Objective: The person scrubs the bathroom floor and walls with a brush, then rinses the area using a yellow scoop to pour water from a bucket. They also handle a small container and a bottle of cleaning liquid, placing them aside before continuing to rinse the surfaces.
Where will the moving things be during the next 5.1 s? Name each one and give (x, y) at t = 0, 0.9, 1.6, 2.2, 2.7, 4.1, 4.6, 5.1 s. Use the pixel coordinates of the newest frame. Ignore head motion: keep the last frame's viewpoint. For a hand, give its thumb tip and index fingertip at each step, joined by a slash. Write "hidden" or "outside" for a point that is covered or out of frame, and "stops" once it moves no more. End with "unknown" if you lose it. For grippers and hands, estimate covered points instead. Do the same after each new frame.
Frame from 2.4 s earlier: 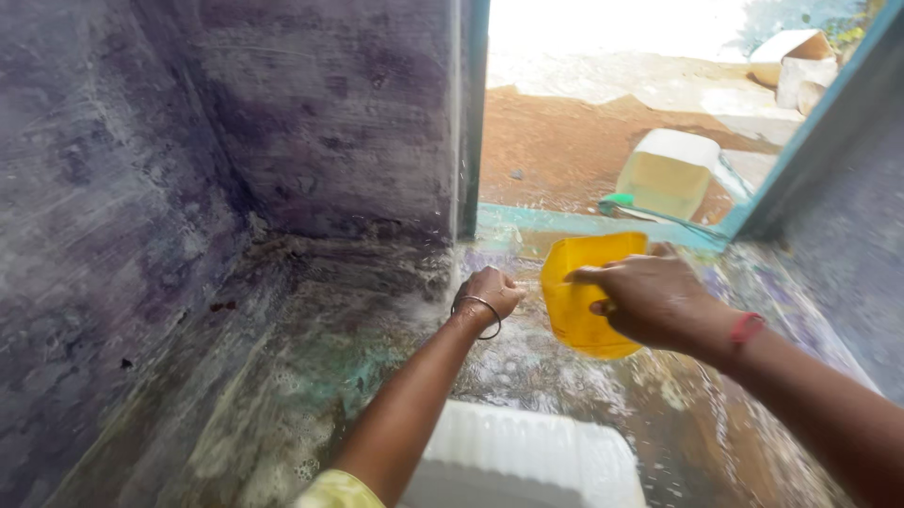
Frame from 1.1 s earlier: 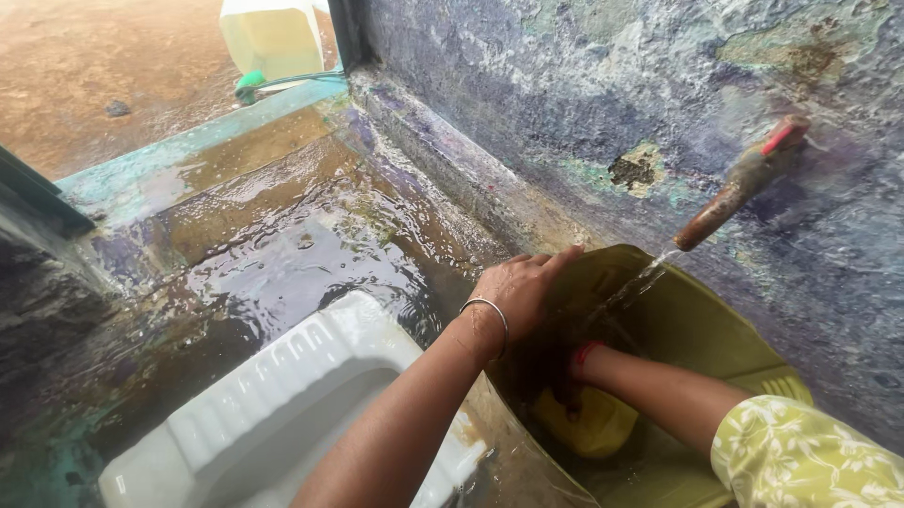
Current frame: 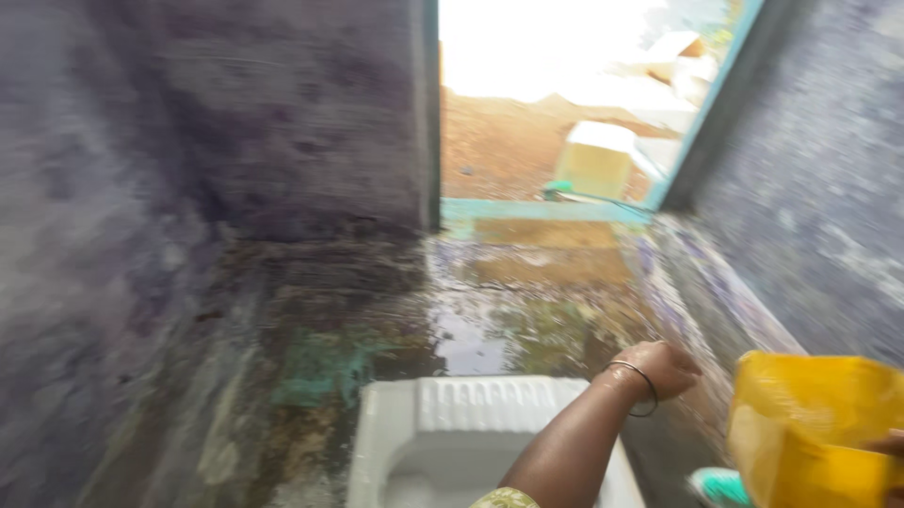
yellow plastic scoop: (812, 430) (348, 308) (224, 362) (448, 396) outside outside hidden hidden
left hand: (694, 380)/(697, 374) (299, 280)/(298, 278) (132, 377)/(136, 372) (341, 333)/(346, 339) (548, 363)/(564, 361) outside unknown
right hand: outside/(789, 474) (358, 316)/(363, 290) (193, 484)/(212, 460) (468, 400)/(475, 375) outside outside unknown

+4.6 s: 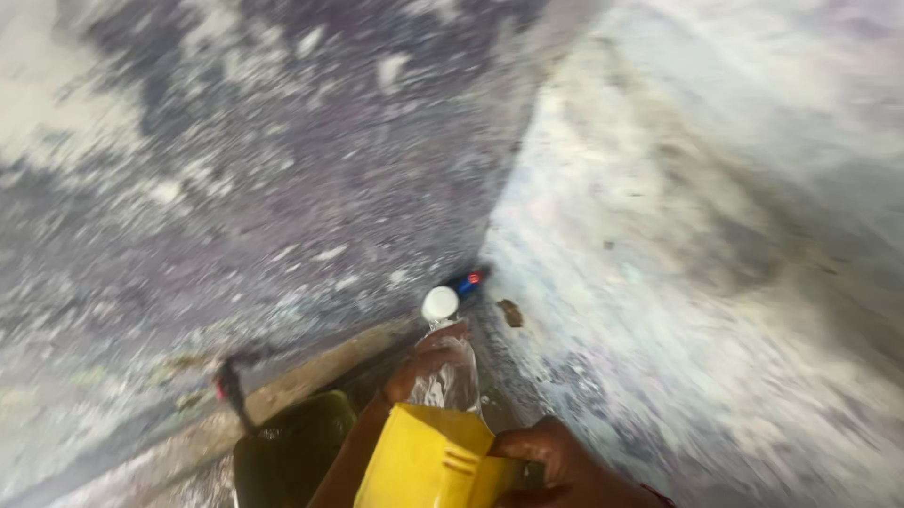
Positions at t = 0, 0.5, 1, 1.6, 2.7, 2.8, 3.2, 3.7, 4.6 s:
yellow plastic scoop: (431, 459) outside outside outside outside outside (362, 491) (355, 472) (357, 485)
left hand: (438, 362)/(454, 342) (781, 449)/(799, 446) outside outside/(727, 480) (257, 494)/(248, 465) (259, 488)/(250, 463) (277, 428)/(283, 397) (289, 402)/(295, 386) (323, 466)/(311, 431)
right hand: (492, 487)/(484, 469) outside outside outside outside outside outside (342, 502)/(349, 497) (344, 479)/(342, 455)

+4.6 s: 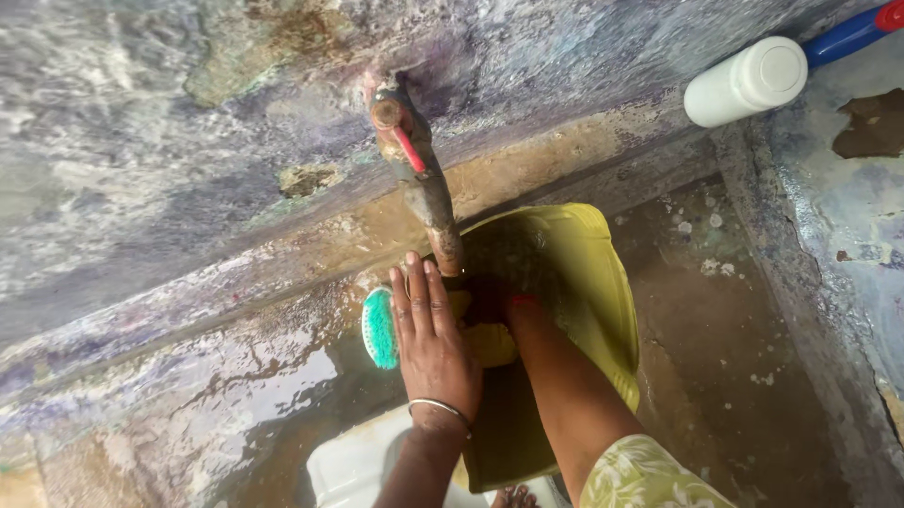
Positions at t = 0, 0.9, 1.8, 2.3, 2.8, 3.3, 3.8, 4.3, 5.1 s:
yellow plastic scoop: (483, 336) outside hidden outside outside (262, 462) outside outside outside
olive green bucket: (544, 339) (544, 339) (544, 339) (544, 339) (544, 339) (491, 343) outside outside outside
left hand: (451, 335)/(426, 264) (627, 379)/(653, 392) outside outside outside outside/(249, 501) outside outside outside
right hand: (463, 325)/(455, 287) outside unknown

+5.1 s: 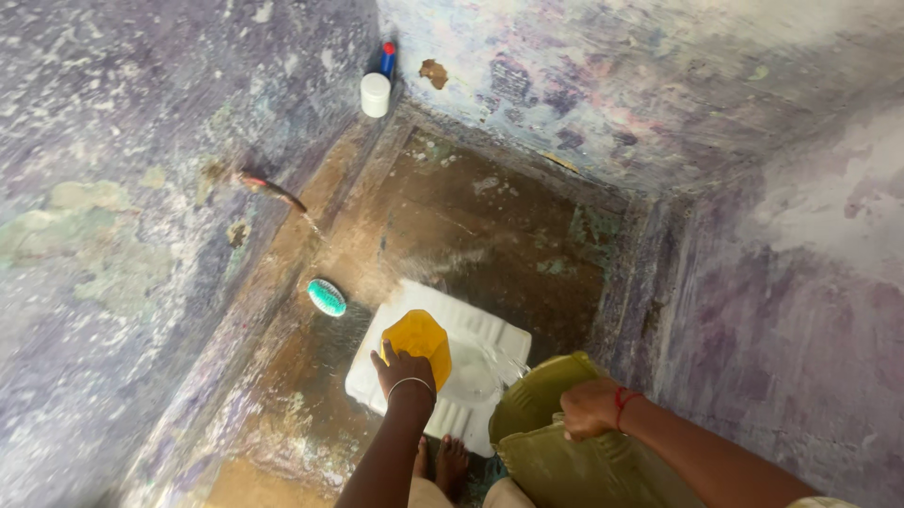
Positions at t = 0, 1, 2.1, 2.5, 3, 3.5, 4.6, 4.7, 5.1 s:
yellow plastic scoop: (415, 350) (364, 376) (337, 344) (336, 350) (324, 333) (409, 300) (378, 277) stops
olive green bucket: (579, 440) (473, 413) (385, 276) (384, 272) (383, 282) (363, 278) stops
left hand: (425, 381)/(414, 368) (345, 429)/(335, 418) (302, 333)/(298, 326) (314, 322)/(308, 319) (311, 307)/(302, 303) (372, 292)/(369, 293) (228, 219)/(172, 175) (167, 270)/(132, 245) (44, 375)/(88, 350)
right hand: (572, 436)/(596, 424) (483, 446)/(502, 433) (430, 280)/(427, 276) (388, 233)/(389, 211) (376, 230)/(390, 229) (355, 233)/(367, 230) (160, 112)/(122, 180) (145, 86)/(102, 153) (258, 248)/(241, 236)

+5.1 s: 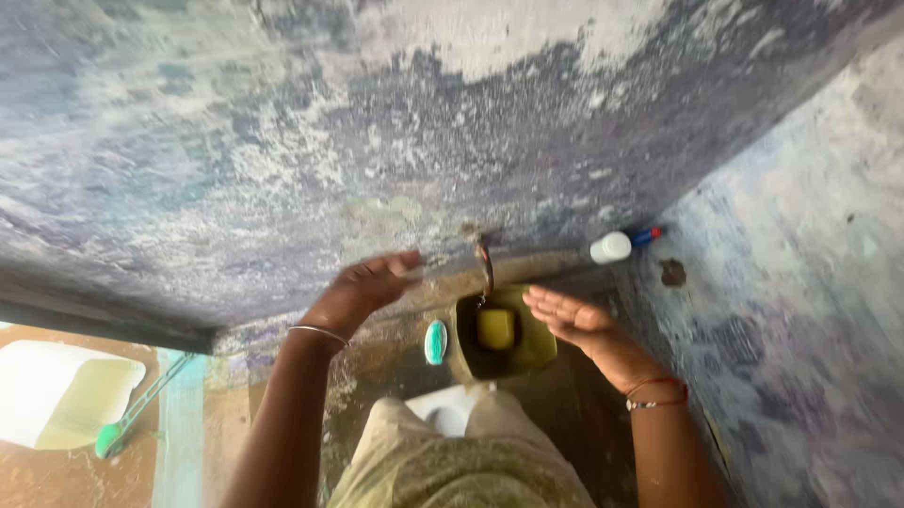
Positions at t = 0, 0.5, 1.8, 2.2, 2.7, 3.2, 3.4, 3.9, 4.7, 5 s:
olive green bucket: (504, 333) (504, 333) (493, 352) (446, 336) stops
blue bottle with red cap: (646, 236) (646, 236) (646, 236) (646, 236) (646, 236) (660, 202) (698, 192) outside outside outside
left hand: (403, 276)/(414, 272) (454, 326)/(448, 271) (485, 273)/(479, 262) (531, 255)/(535, 242) (629, 248)/(637, 214) (654, 226)/(658, 202) (683, 219)/(689, 187) (896, 258)/(897, 217) outside outside
right hand: (551, 322)/(535, 294) (572, 368)/(592, 342) (566, 311)/(570, 300) (582, 291)/(600, 276) (664, 234)/(685, 213) (678, 206)/(682, 188) (727, 197)/(738, 188) outside outside outside

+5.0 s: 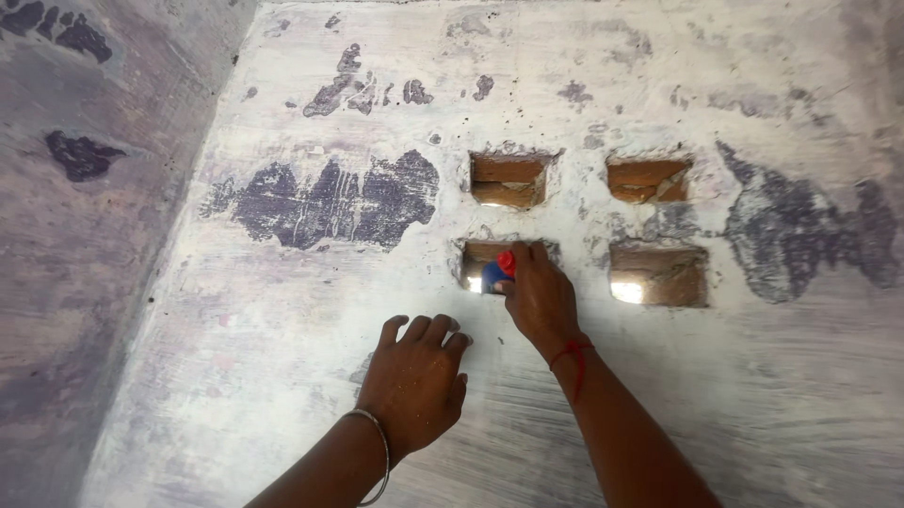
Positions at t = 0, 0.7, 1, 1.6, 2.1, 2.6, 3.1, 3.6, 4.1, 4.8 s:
blue bottle with red cap: (497, 272) (453, 79) hidden hidden hidden hidden hidden hidden hidden hidden
left hand: (458, 378)/(462, 341) (338, 313)/(340, 315) (78, 325)/(171, 300) outside outside unknown
right hand: (499, 287)/(513, 257) (344, 289)/(344, 285) (62, 427)/(48, 358) outside outside outside outside outside outside unknown

